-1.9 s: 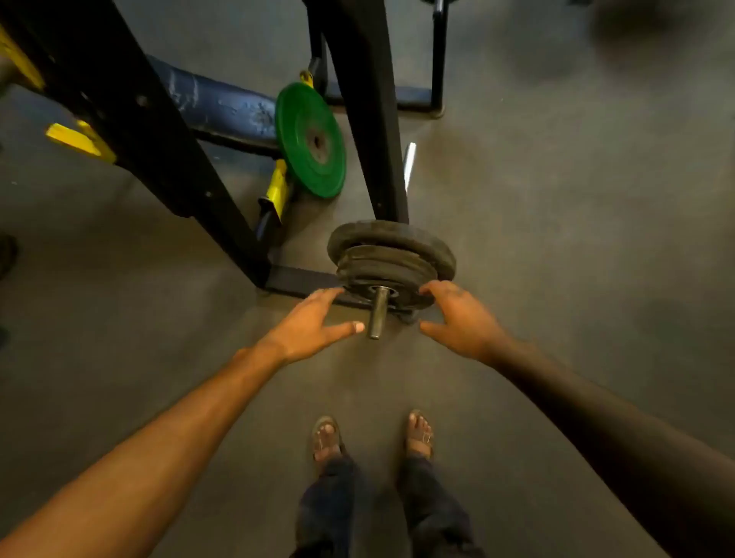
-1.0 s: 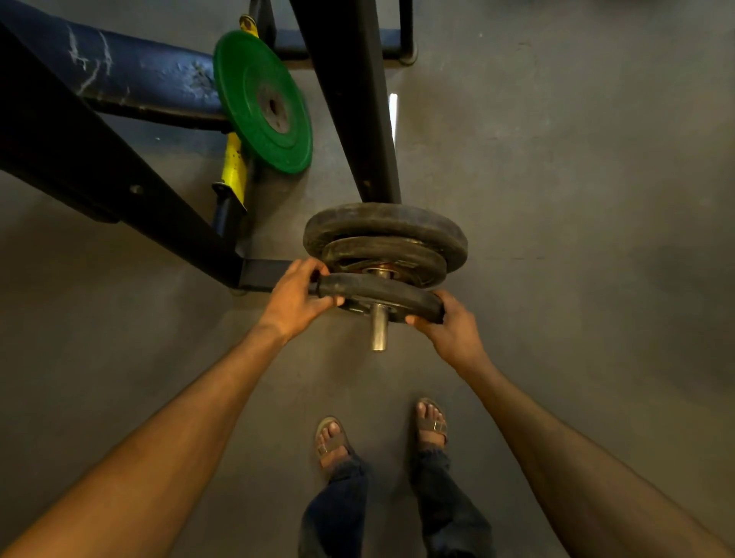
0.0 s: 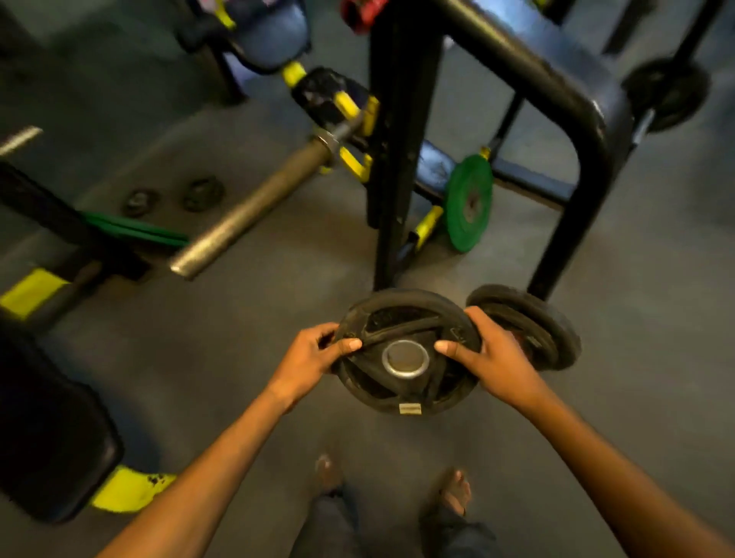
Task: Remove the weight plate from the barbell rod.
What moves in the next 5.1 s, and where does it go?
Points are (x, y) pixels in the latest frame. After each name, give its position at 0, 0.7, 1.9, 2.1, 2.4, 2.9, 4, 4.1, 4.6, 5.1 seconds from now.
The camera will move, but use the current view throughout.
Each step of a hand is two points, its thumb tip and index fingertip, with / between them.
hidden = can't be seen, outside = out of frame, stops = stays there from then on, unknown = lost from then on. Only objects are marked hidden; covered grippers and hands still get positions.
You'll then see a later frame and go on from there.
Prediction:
black weight plate with silver hub: (405, 353) (154, 310) (230, 232) (261, 208) (304, 173) (323, 156) stops
left hand: (360, 343)/(357, 341) (102, 297)/(112, 285) (197, 216)/(206, 201) (226, 197)/(233, 184) (268, 164)/(274, 152) (287, 145)/(295, 133) (407, 328)/(414, 319) (431, 343)/(438, 333) (487, 337)/(488, 329) (478, 335)/(480, 305)
right hand: (438, 343)/(448, 326) (154, 296)/(189, 276) (219, 234)/(258, 227) (254, 208)/(285, 209) (301, 169)/(329, 167) (323, 149)/(353, 149) (439, 373)/(446, 370) (468, 391)/(476, 388) (538, 384)/(549, 380) (539, 366)/(556, 353)

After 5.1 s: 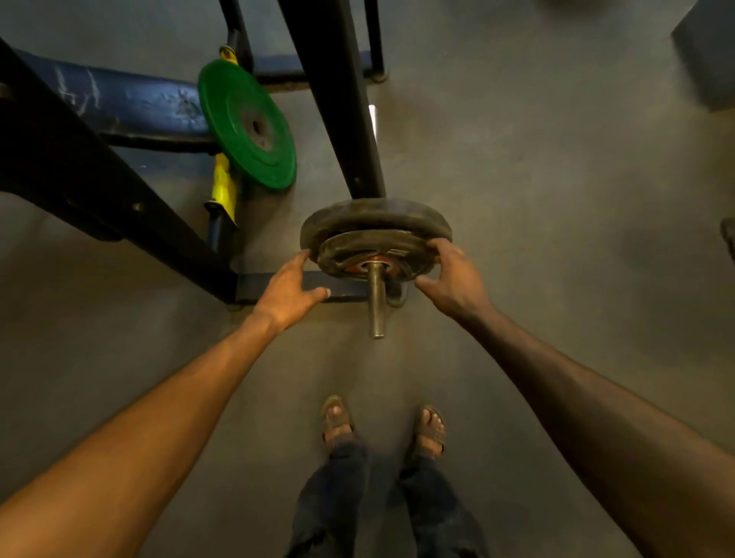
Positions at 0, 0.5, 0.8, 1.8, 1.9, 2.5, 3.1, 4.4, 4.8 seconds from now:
black weight plate with red triangle: (376, 255) (376, 280) (378, 317) outside outside outside outside outside outside
left hand: (330, 290)/(310, 249) (345, 302)/(334, 279) (344, 325)/(339, 302) outside unknown
right hand: (418, 276)/(426, 245) (409, 281)/(418, 266) (417, 322)/(415, 311) unknown

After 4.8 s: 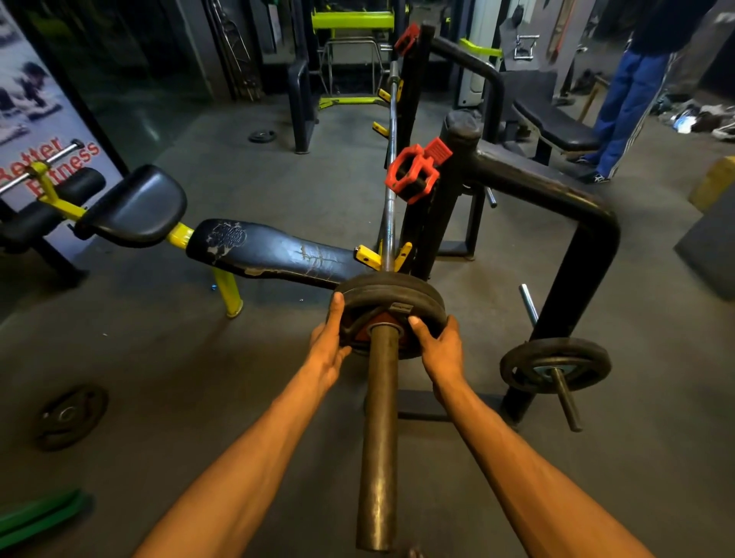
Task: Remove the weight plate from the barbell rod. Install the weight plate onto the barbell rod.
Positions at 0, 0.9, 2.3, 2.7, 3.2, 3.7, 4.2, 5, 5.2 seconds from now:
black weight plate with red triangle: (388, 318) (401, 338) hidden hidden hidden hidden hidden hidden hidden
left hand: (340, 293)/(357, 308) (514, 382)/(503, 379) outside (734, 166)/(724, 176) (622, 129)/(618, 136) (546, 109)/(546, 114) (500, 116)/(501, 117) (488, 140)/(489, 146) (486, 142)/(489, 145)
right hand: (412, 317)/(433, 312) (536, 398)/(542, 398) outside outside (635, 123)/(635, 126) (556, 99)/(558, 101) (501, 103)/(501, 105) (473, 132)/(466, 139) (466, 141)/(459, 148)

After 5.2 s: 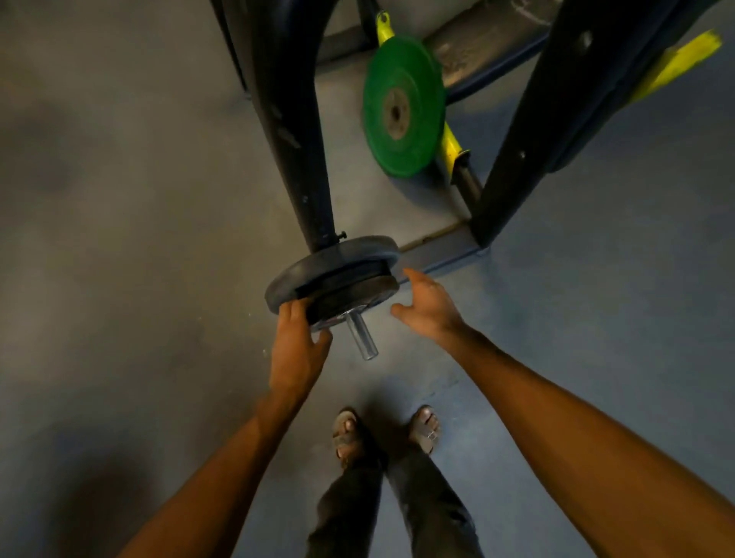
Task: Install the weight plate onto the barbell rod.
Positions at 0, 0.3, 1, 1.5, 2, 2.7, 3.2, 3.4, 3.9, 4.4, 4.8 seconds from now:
dark weight plate with red triangle: (353, 303) (349, 303) (356, 326) (403, 409) outside outside outside outside outside outside outside
left hand: (329, 330)/(315, 301) (327, 331)/(307, 307) (321, 347)/(319, 334) (355, 424)/(359, 412) outside outside outside outside outside outside outside
right hand: (395, 304)/(404, 272) (387, 313)/(393, 280) (393, 328)/(392, 311) (449, 413)/(447, 388) outside outside outside outside outside outside outside

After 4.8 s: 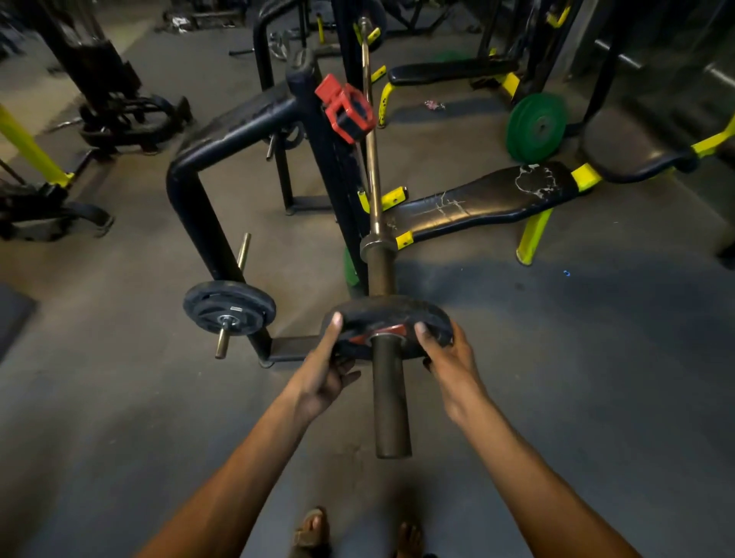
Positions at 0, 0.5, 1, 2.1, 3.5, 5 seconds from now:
dark weight plate with red triangle: (386, 329) (381, 259) (380, 247) stops
dark weight plate with white label: (230, 315) (230, 315) (230, 315) (230, 315) (215, 374) (378, 498)
left hand: (343, 317)/(364, 331) (342, 241)/(362, 263) (301, 293)/(310, 305) (192, 318)/(186, 317) (180, 380)/(183, 377) (317, 492)/(324, 458)
right hand: (416, 326)/(428, 314) (402, 242)/(414, 243) (355, 277)/(368, 271) (222, 313)/(235, 299) (232, 364)/(236, 356) (434, 524)/(445, 503)

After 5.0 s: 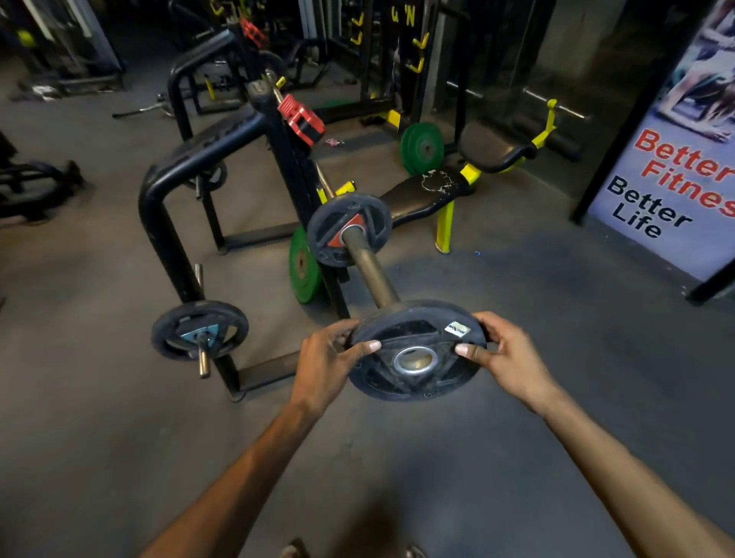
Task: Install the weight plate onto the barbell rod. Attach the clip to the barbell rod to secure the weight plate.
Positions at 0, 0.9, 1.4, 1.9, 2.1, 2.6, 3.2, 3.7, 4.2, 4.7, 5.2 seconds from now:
dark weight plate with white label: (415, 352) (410, 338) (401, 316) (399, 315) (394, 304) (361, 237) (355, 224) (349, 227) stops
red barbell clip: (301, 120) (301, 120) (301, 120) (301, 120) (301, 120) (301, 120) (301, 120) (301, 120) (299, 117) (298, 116) (304, 103)
left hand: (379, 342)/(374, 327) (379, 343)/(370, 320) (379, 318)/(357, 321) (369, 295)/(345, 316) (363, 288)/(352, 304) (330, 217)/(338, 246) (312, 215)/(318, 238) (297, 159)/(302, 169) (283, 116)/(286, 124) (295, 113)/(278, 86) (306, 92)/(292, 88)
right hand: (456, 350)/(459, 330) (445, 327)/(443, 300) (444, 293)/(446, 295) (435, 279)/(427, 301) (426, 263)/(429, 280) (380, 206)/(393, 229) (379, 203)/(395, 212) (328, 152)/(329, 149) (295, 120)/(309, 95) (300, 129)/(305, 104) (304, 118)/(311, 82)

